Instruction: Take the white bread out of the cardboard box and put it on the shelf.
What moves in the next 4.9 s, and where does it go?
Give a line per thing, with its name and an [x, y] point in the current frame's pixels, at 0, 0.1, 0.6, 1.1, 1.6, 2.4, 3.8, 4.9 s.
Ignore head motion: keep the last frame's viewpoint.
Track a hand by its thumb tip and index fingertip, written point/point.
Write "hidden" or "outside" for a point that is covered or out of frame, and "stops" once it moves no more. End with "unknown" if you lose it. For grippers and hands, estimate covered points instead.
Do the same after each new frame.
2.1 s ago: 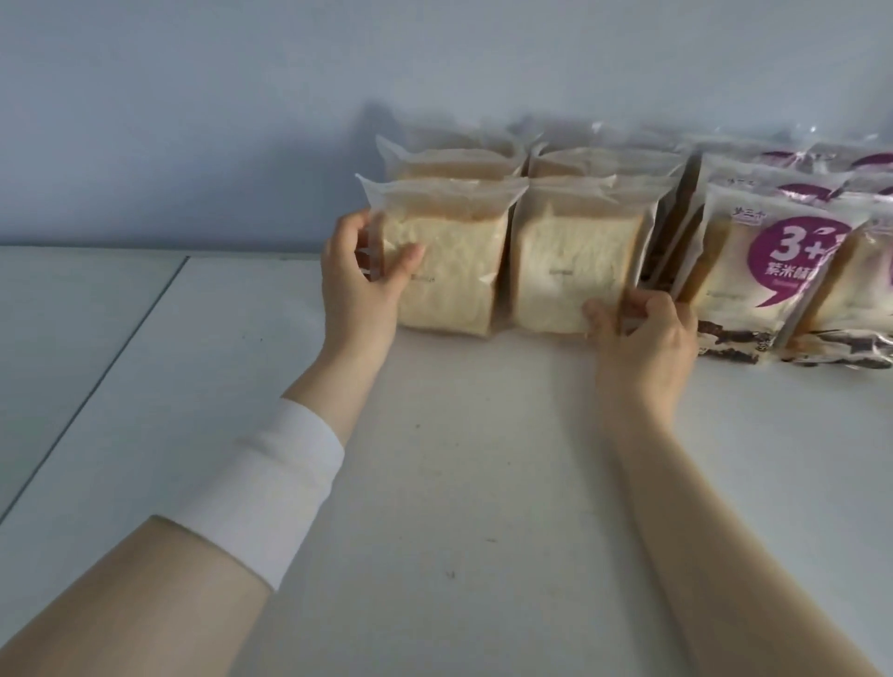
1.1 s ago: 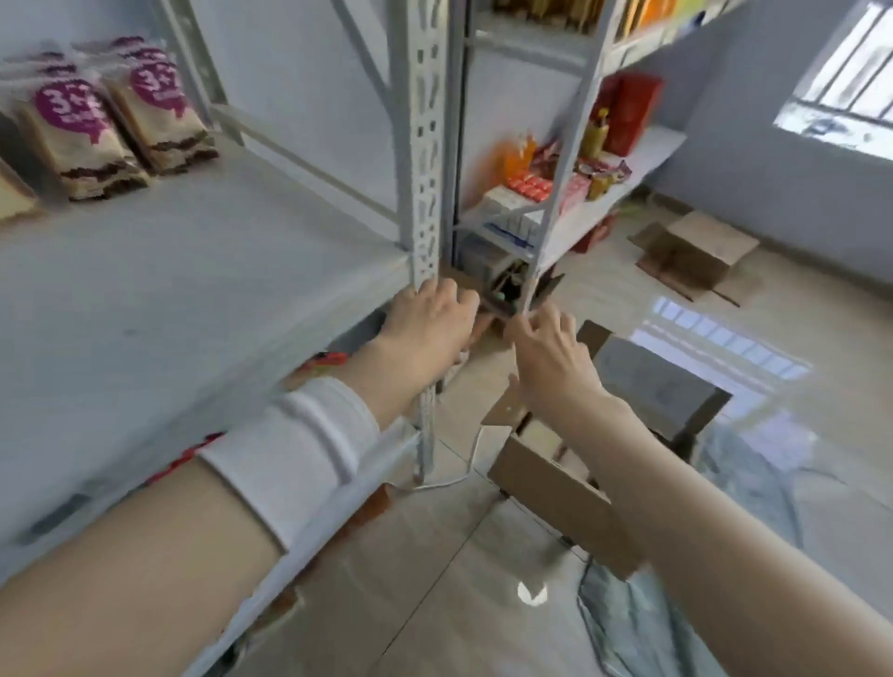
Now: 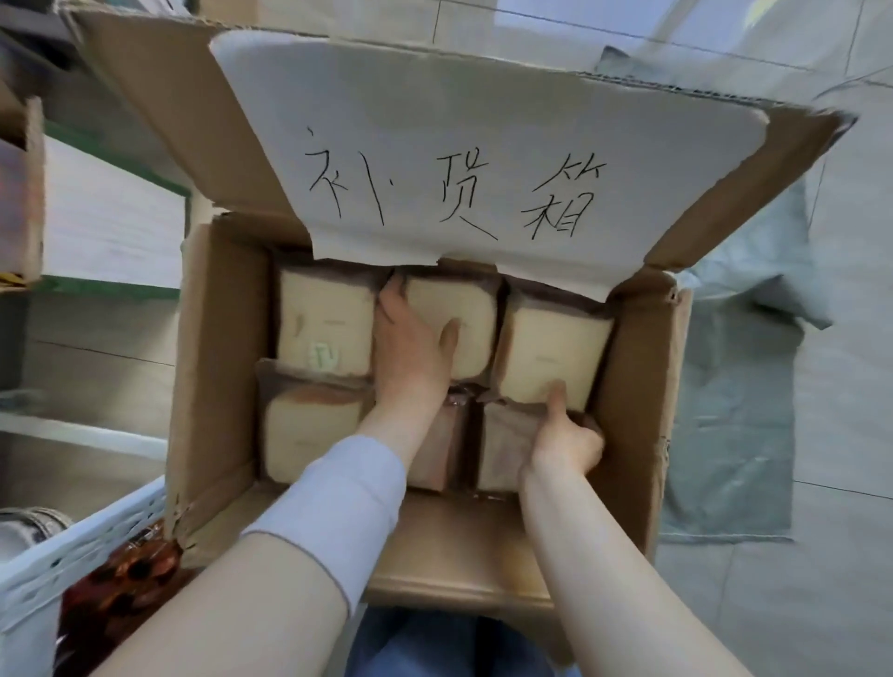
white bread packet: [458, 324] [456, 324] [448, 344] outside hidden hidden hidden hidden
white bread packet: [553, 355] [552, 353] [552, 349] outside hidden hidden hidden hidden
left hand: [452, 315]/[393, 273] [448, 302]/[385, 275] [441, 325]/[403, 316] unknown
right hand: [555, 380]/[572, 413] [554, 382]/[572, 414] [564, 369]/[561, 385] outside unknown

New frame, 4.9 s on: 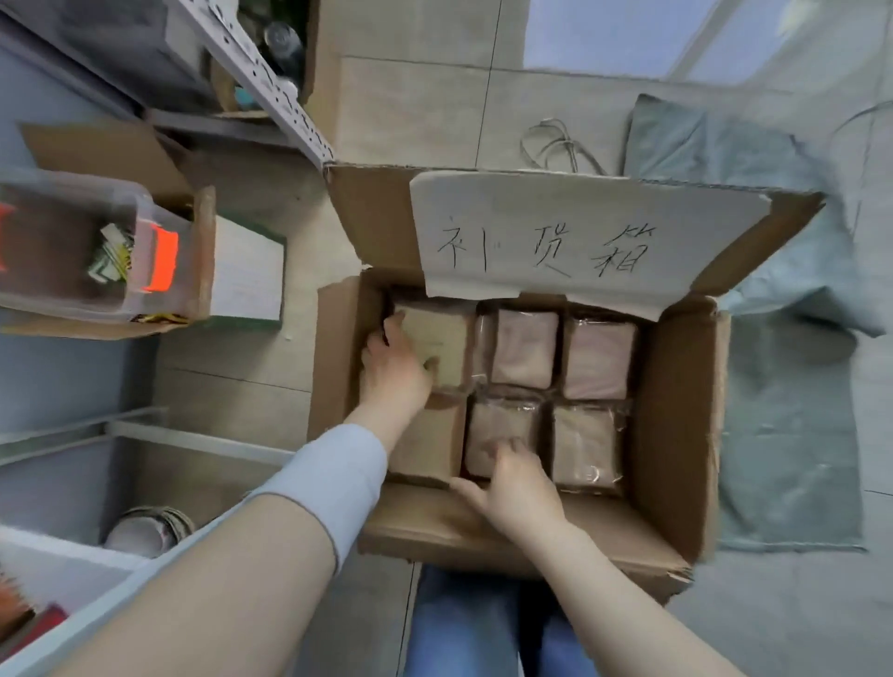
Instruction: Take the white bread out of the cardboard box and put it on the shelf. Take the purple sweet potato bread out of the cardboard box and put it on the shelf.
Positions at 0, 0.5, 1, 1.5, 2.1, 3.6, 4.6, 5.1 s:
white bread packet with green sachet: [434, 343] [450, 345] [391, 432] hidden hidden hidden hidden hidden
white bread packet: [430, 440] [432, 441] [557, 533] hidden hidden hidden hidden hidden
purple sweet potato bread packet: [523, 349] [523, 349] [523, 349] [523, 349] [523, 349] [523, 349] [520, 348] [503, 392]
purple sweet potato bread packet: [599, 360] [599, 360] [599, 360] [599, 360] [599, 360] [599, 360] [586, 356] [655, 443]
left hand: [431, 354]/[397, 315] [446, 323]/[395, 287] [375, 426]/[338, 402] unknown
right hand: [449, 473]/[484, 442] [432, 462]/[458, 440] [588, 569]/[596, 553] unknown

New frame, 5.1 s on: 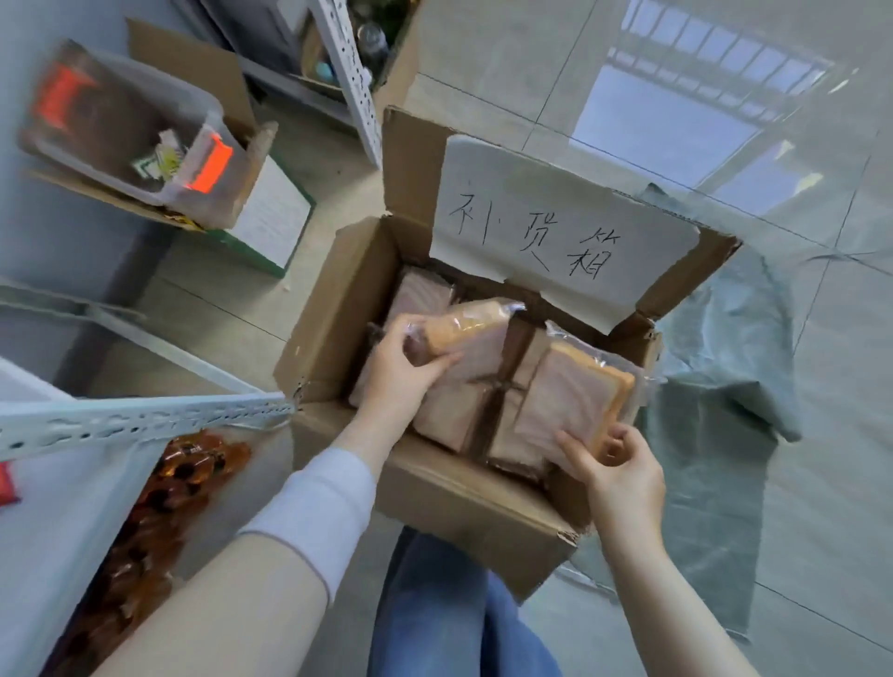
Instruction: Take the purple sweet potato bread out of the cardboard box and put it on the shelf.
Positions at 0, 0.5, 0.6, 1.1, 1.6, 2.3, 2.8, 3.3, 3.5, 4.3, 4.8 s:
purple sweet potato bread packet: [451, 412] [451, 412] [451, 412] [451, 412] [451, 412] [451, 412] [451, 412] [451, 412] [451, 412] [464, 412] [367, 421]
purple sweet potato bread packet: [513, 436] [513, 436] [513, 436] [513, 436] [513, 436] [513, 436] [513, 436] [513, 436] [513, 436] [515, 423] [525, 462]

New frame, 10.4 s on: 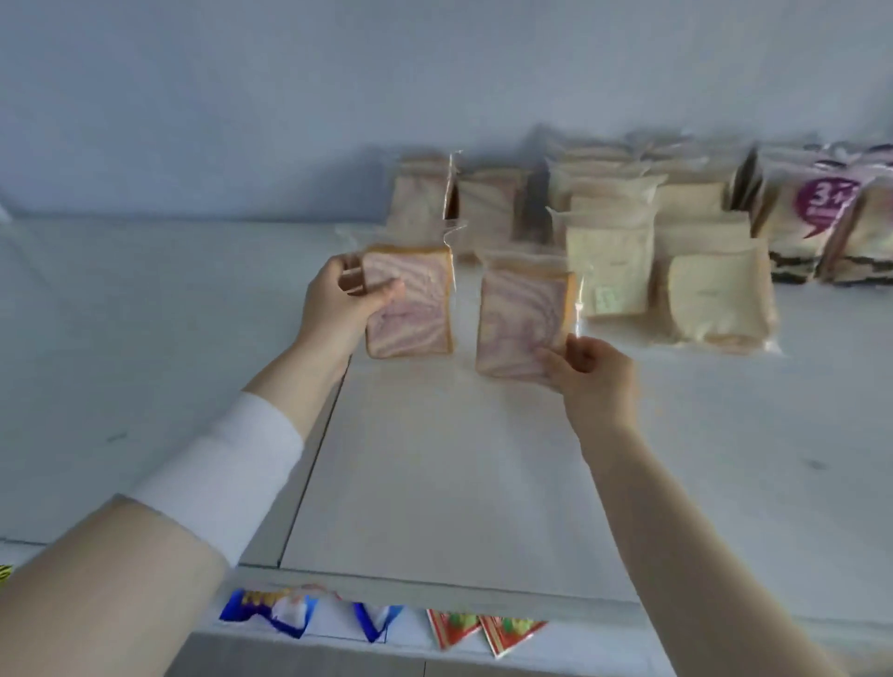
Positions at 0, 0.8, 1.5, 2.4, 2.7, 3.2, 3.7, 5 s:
purple sweet potato bread packet: [407, 302] [413, 234] hidden hidden hidden hidden hidden [419, 254]
purple sweet potato bread packet: [525, 321] [487, 244] hidden hidden hidden hidden hidden [498, 261]
purple sweet potato bread packet: outside outside outside outside outside outside outside [453, 417]
purple sweet potato bread packet: outside outside outside outside outside outside outside [634, 473]
left hand: [396, 286]/[373, 262] [405, 223]/[365, 207] outside outside outside outside outside [423, 370]/[411, 363]
right hand: [533, 346]/[544, 345] [491, 270]/[530, 239] outside outside outside outside outside [621, 502]/[634, 503]

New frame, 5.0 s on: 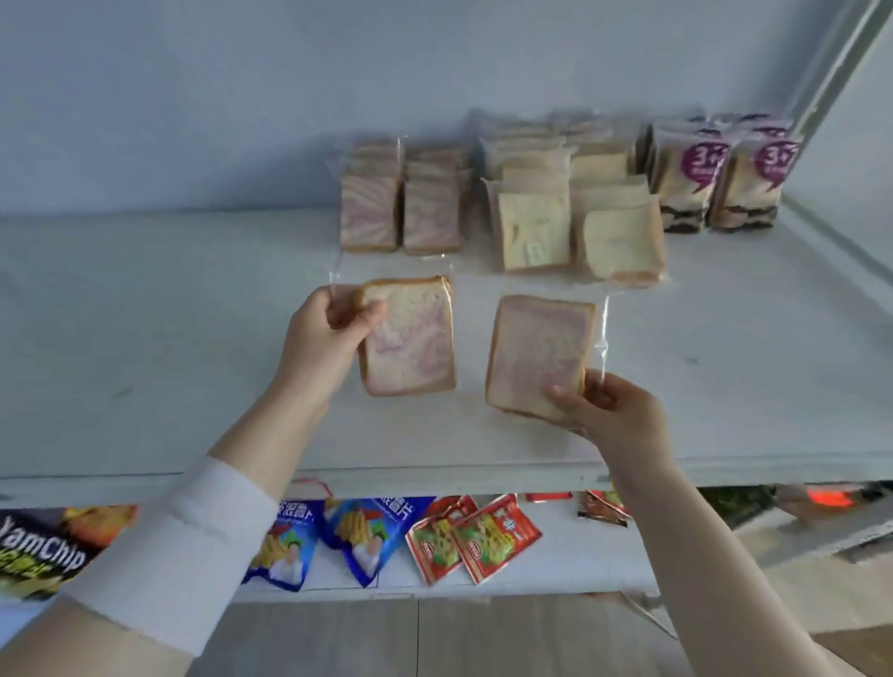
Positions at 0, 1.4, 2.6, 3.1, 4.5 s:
purple sweet potato bread packet: [407, 336] hidden hidden hidden [361, 239]
purple sweet potato bread packet: [540, 357] [438, 242] stops
purple sweet potato bread packet: outside outside outside outside [373, 354]
purple sweet potato bread packet: outside outside outside outside [528, 347]
left hand: [382, 306]/[371, 299] [780, 482]/[804, 456] outside outside [358, 336]/[342, 330]
right hand: [540, 390]/[553, 395] [863, 581]/outside outside outside [540, 383]/[551, 381]

